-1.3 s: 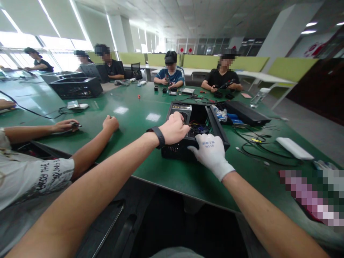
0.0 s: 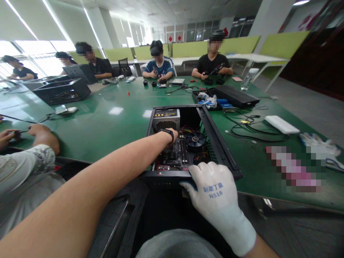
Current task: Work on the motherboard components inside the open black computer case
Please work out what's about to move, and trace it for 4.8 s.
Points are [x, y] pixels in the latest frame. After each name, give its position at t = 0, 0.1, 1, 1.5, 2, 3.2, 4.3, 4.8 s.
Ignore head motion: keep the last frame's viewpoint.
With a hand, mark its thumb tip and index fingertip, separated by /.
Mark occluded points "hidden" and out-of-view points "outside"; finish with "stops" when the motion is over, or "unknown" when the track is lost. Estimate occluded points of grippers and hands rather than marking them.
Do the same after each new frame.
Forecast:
open black computer case: [188, 145] [188, 145] [188, 145] [188, 145] [188, 145] [185, 145] [173, 102] [177, 111]
left hand: [168, 150]/[171, 142] [168, 150]/[171, 142] [168, 149]/[171, 140] [169, 148]/[171, 140] [169, 149]/[171, 141] [185, 137]/[179, 135] [164, 129]/[163, 133] [158, 116]/[159, 111]
right hand: [186, 181]/[192, 174] [186, 181]/[192, 174] [187, 180]/[193, 176] [186, 180]/[193, 176] [187, 180]/[193, 176] [187, 180]/[194, 175] [175, 107]/[178, 102] [174, 122]/[181, 117]

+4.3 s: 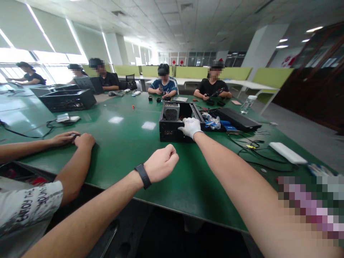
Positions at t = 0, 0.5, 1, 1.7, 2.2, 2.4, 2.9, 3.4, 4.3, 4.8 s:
open black computer case: [180, 122] [185, 132] [195, 161] [202, 173] stops
left hand: [175, 154]/[174, 158] [170, 139]/[170, 134] [181, 162]/[181, 152] [176, 173]/[178, 161] [176, 173]/[179, 160] [176, 173]/[179, 161] [177, 171]/[179, 161] [176, 171]/[179, 161] [177, 173]/[178, 163] [193, 158]/[187, 152]
right hand: [182, 127]/[185, 122] [181, 143]/[189, 138] [196, 191]/[205, 184] [204, 215]/[212, 210] stops

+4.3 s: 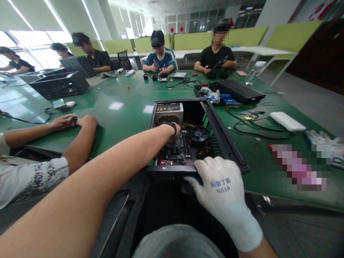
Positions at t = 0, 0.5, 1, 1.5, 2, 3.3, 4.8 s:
open black computer case: [191, 140] [189, 140] [181, 112] [177, 97] [180, 110] [189, 141] [188, 141]
left hand: [172, 146]/[173, 138] [186, 130]/[181, 126] [175, 101]/[174, 109] [163, 112]/[162, 116] [166, 106]/[164, 102] [171, 143]/[175, 141] [168, 144]/[171, 138]
right hand: [191, 175]/[198, 170] [191, 174]/[198, 169] [178, 122]/[186, 117] [178, 104]/[180, 98] [176, 122]/[184, 116] [187, 179]/[195, 173] [187, 178]/[195, 173]

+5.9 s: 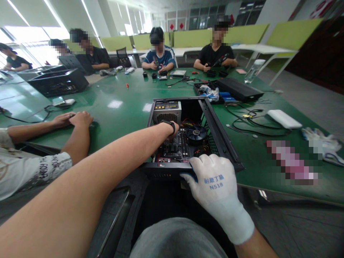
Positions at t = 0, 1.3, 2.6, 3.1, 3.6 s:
open black computer case: [187, 137] [177, 94] [185, 134] [187, 139] [188, 138]
left hand: [168, 142]/[171, 136] [171, 102]/[170, 111] [172, 137]/[173, 130] [170, 145]/[172, 134] [172, 144]/[173, 134]
right hand: [186, 172]/[194, 167] [177, 101]/[180, 96] [186, 163]/[192, 157] [188, 173]/[194, 168] [188, 173]/[194, 168]

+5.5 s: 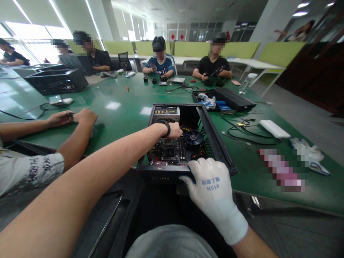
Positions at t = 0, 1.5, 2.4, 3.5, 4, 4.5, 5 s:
open black computer case: [184, 142] [180, 113] [186, 142] [187, 141] [187, 141] [187, 141] [183, 133]
right hand: [186, 174]/[192, 170] [177, 124]/[183, 119] [187, 175]/[193, 170] [187, 175]/[193, 170] [187, 175]/[192, 169] [187, 175]/[193, 169] [184, 155]/[191, 151]

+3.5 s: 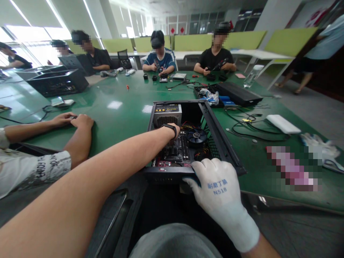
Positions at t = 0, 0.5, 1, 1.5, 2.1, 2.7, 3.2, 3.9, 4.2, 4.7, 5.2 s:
open black computer case: [189, 140] [189, 140] [189, 140] [185, 132] [178, 100] [181, 113] [187, 135] [190, 141] stops
left hand: [172, 147]/[173, 135] [172, 147]/[174, 136] [174, 148]/[173, 140] [182, 115]/[178, 120] [168, 104]/[167, 110] [170, 106]/[169, 103] [176, 137]/[175, 133] [171, 147]/[173, 137] [171, 146]/[173, 136] [169, 145]/[173, 136] [172, 145]/[173, 136]
right hand: [189, 177]/[195, 171] [189, 177]/[195, 170] [189, 176]/[195, 170] [186, 155]/[194, 151] [179, 107]/[182, 101] [179, 126]/[186, 121] [188, 166]/[195, 160] [191, 177]/[197, 171] stops

